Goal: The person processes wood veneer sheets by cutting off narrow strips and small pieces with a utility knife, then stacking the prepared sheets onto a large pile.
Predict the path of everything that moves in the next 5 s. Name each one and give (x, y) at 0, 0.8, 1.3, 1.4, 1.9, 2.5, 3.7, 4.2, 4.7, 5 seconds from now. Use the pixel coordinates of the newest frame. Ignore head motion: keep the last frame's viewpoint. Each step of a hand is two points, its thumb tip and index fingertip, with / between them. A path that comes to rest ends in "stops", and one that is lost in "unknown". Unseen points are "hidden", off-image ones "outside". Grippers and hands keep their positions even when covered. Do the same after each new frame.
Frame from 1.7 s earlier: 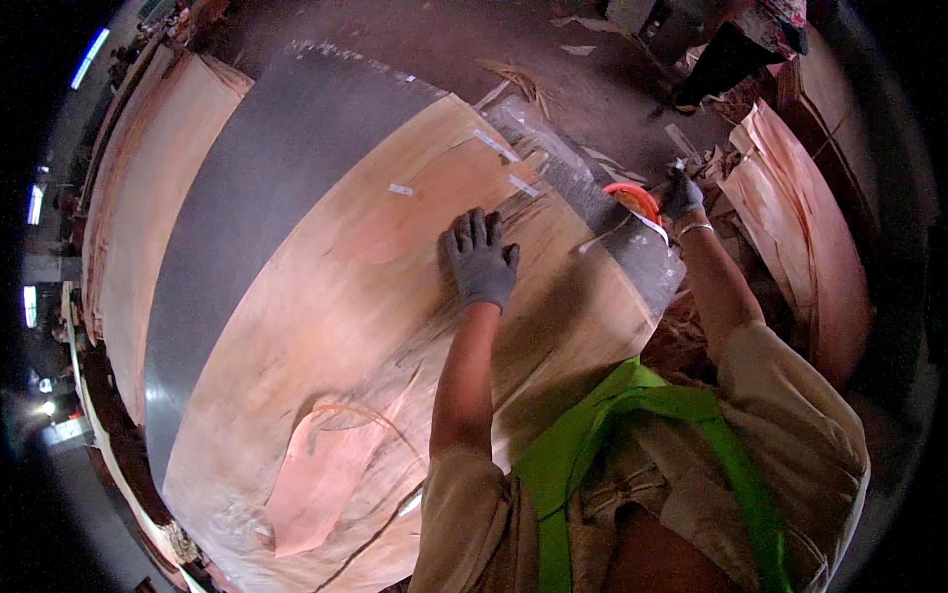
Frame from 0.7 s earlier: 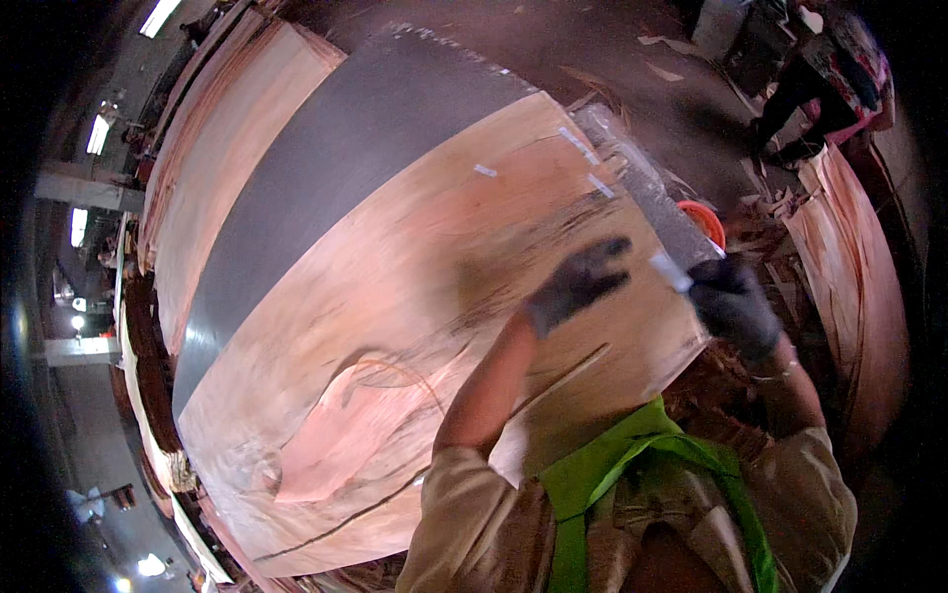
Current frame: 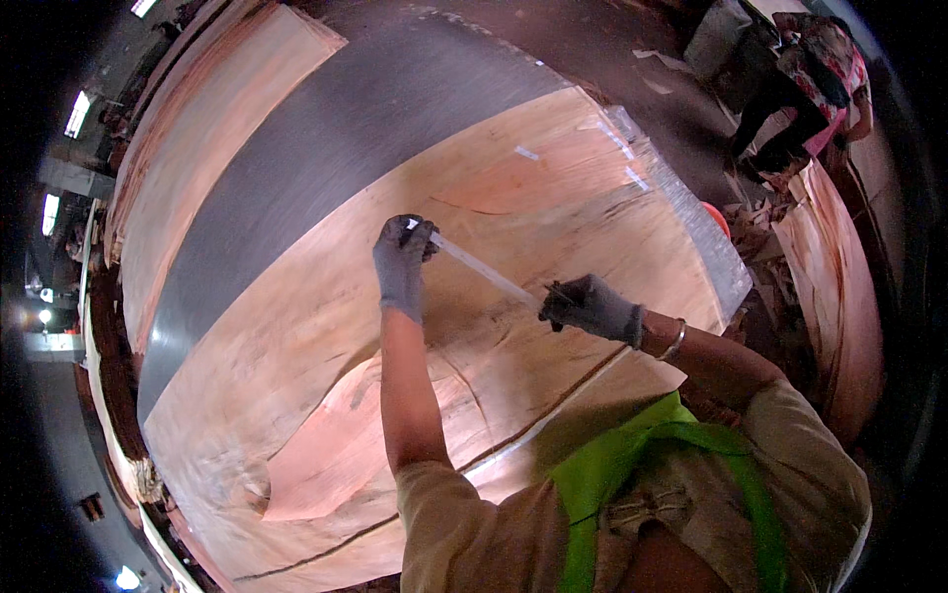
black utility knife: (558, 298) (660, 230) (563, 255) (563, 241) (562, 197) (556, 167) (634, 201) (627, 213) (558, 162) (582, 252)
white tape strip: (483, 268) (543, 329) (521, 297) (515, 298) (546, 244) (530, 223) (595, 198) (591, 189) (521, 139) (498, 216)
thin veneer sliver: hidden hidden hidden hidden hidden (448, 181) (306, 208) stops
left hand: (426, 227)/(428, 224) (478, 415)/(488, 386) (521, 276)/(520, 262) (513, 256)/(512, 242) (454, 202)/(443, 194) (424, 196)/(419, 195) (518, 178)/(505, 156) (539, 126)/(549, 101) (508, 128)/(515, 100) (443, 160)/(447, 136)
right hand: (547, 312)/(546, 316) (666, 181)/(650, 170) (535, 285)/(528, 265) (529, 276)/(527, 263) (542, 185)/(534, 192) (537, 150)/(533, 158) (614, 186)/(594, 193) (607, 196)/(589, 206) (539, 172)/(534, 150) (548, 246)/(543, 260)

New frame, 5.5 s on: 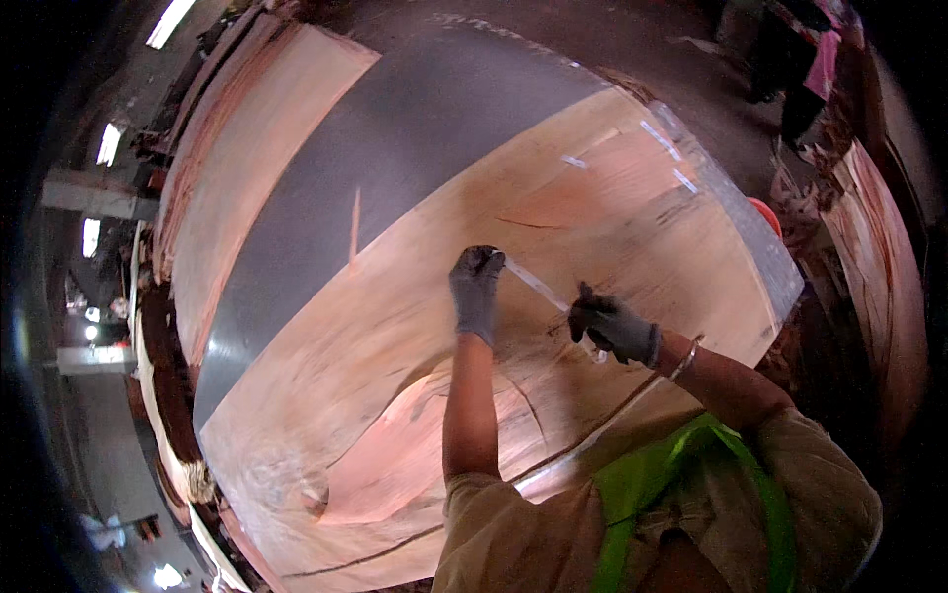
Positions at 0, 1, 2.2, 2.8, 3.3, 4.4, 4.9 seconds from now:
black utility knife: (581, 308) (580, 261) (653, 238) (641, 300) hidden (660, 491) (530, 538)
white tape strip: (539, 286) (555, 264) (619, 273) (631, 277) (807, 397) hidden hidden
pink veneer patch piece: (403, 445) (403, 445) (403, 445) (403, 445) (403, 445) (403, 445) (391, 477)
left hand: (498, 255)/(496, 253) (499, 231)/(516, 213) (601, 226)/(621, 212) (609, 230)/(631, 211) (578, 466)/(576, 444) (432, 556)/(426, 545) (368, 508)/(370, 506)
right hand: (574, 313)/(575, 328) (558, 266)/(560, 275) (627, 229)/(628, 240) (641, 299)/(636, 294) (804, 365)/(799, 357) (641, 499)/(641, 498) (535, 548)/(531, 542)

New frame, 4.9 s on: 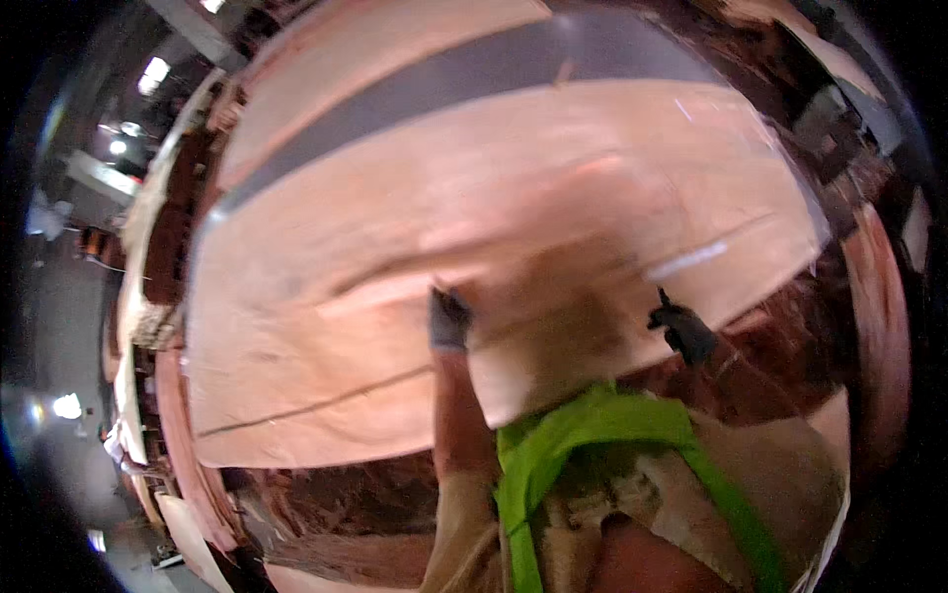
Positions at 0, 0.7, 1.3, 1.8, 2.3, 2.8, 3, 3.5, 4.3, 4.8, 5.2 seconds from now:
black utility knife: (667, 308) (602, 218) (495, 264) (520, 310) (517, 290) (386, 289) (336, 305) (295, 308) (493, 261) (416, 285) hidden
pink veneer patch piece: (496, 259) (405, 228) (358, 255) (403, 292) (398, 290) (381, 289) (386, 284) (394, 288) stops
left hand: (444, 291)/(451, 286) (334, 224)/(328, 232) (282, 297)/(283, 298) (309, 330)/(307, 328) (306, 336)/(308, 341) (304, 322)/(298, 315) (301, 317)/(289, 308) stops
right hand: (669, 322)/(660, 323) (601, 197)/(588, 206) (491, 239)/(489, 246) (520, 283)/(511, 291) (511, 264)/(505, 269) (392, 299)/(387, 287) (340, 309)/(340, 300) (302, 313)/(309, 310) (489, 267)/(489, 259) (418, 294)/(414, 276) (304, 314)/(311, 312)

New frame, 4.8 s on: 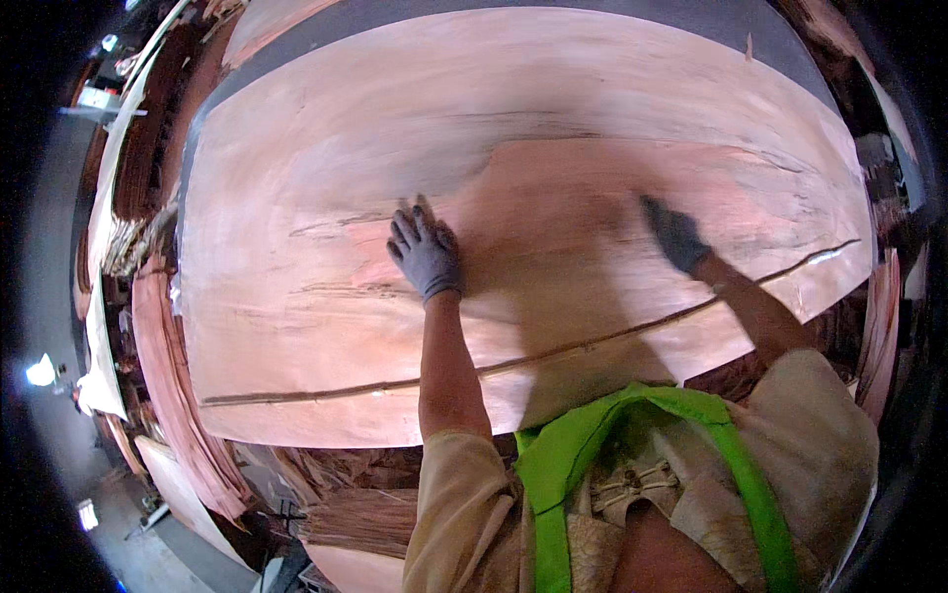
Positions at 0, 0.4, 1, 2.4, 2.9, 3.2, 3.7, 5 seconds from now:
black utility knife: (649, 208) hidden hidden (716, 156) (724, 140) hidden hidden (666, 175)
long forked veneer offcut: hidden hidden hidden hidden (642, 154) (684, 232) (728, 315) (674, 399)
small pink veneer offcut: hidden hidden hidden hidden hidden (403, 252) (403, 252) (345, 467)
left hand: (442, 226)/(415, 207) (444, 226)/(410, 208) (492, 238)/(467, 209) (482, 246)/(479, 219) (488, 247)/(485, 217) (490, 248)/(485, 216) (489, 245)/(485, 214) (353, 483)/(350, 475)
right hand: (652, 219)/(644, 195) (444, 222)/(449, 219) (513, 244)/(517, 239) (723, 168)/(717, 148) (732, 150)/(731, 142) (810, 297)/(814, 289) (796, 330)/(802, 318) (660, 190)/(661, 179)

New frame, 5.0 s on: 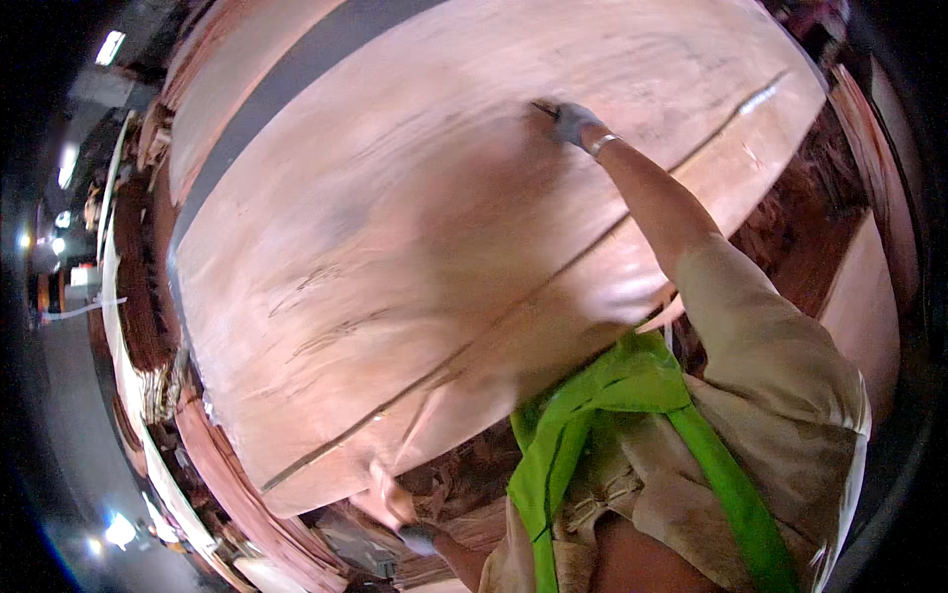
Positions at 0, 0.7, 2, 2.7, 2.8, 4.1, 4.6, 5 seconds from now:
black utility knife: (545, 108) (701, 338) (607, 289) (431, 254) (419, 251) (424, 263) (553, 185) (546, 226)
white tape strip: (667, 335) (667, 335) (565, 269) (439, 243) (430, 240) (441, 258) hidden hidden
left hand: (389, 502)/(387, 497) (473, 411)/(464, 397) (567, 282)/(567, 271) (381, 266)/(383, 246) (380, 262)/(382, 244) (361, 257)/(375, 234) (508, 207)/(521, 187) (511, 208)/(524, 187)
right hand: (545, 124)/(545, 115) (699, 337)/(702, 344) (601, 299)/(593, 295) (395, 257)/(409, 250) (383, 254)/(394, 250) (411, 272)/(414, 278) (527, 188)/(537, 165) (530, 230)/(531, 234)

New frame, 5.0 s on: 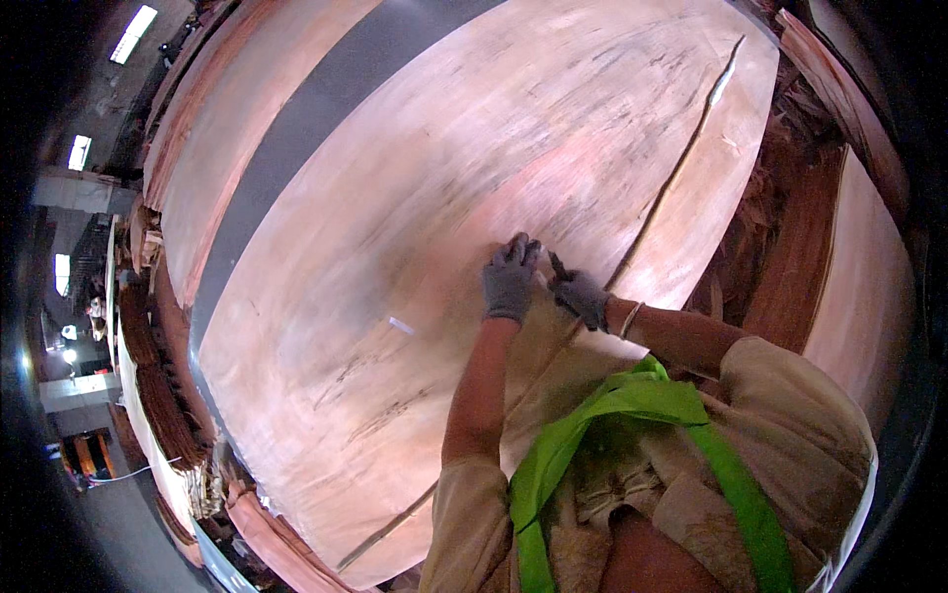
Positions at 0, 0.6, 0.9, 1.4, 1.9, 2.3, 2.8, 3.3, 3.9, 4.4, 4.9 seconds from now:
black utility knife: (560, 271) (505, 181) (508, 202) (627, 142) (615, 129) (651, 227) (661, 229) (648, 223) (541, 365) (459, 454) (493, 405)
left hand: (524, 264)/(531, 241) (488, 219)/(491, 195) (497, 216)/(496, 198) (533, 179)/(541, 148) (592, 156)/(599, 140) (499, 290)/(501, 269) (509, 427)/(506, 408) (582, 468)/(572, 455) (548, 535)/(532, 529) (511, 584)/(496, 582) outside/(411, 591)
right hand: (546, 280)/(548, 282) (490, 192)/(495, 195) (495, 211)/(505, 216) (603, 134)/(607, 136) (620, 139)/(624, 138) (653, 224)/(659, 221) (662, 224)/(666, 222) (653, 229)/(657, 222) (549, 409)/(548, 399) (456, 461)/(463, 468) (489, 419)/(497, 421)

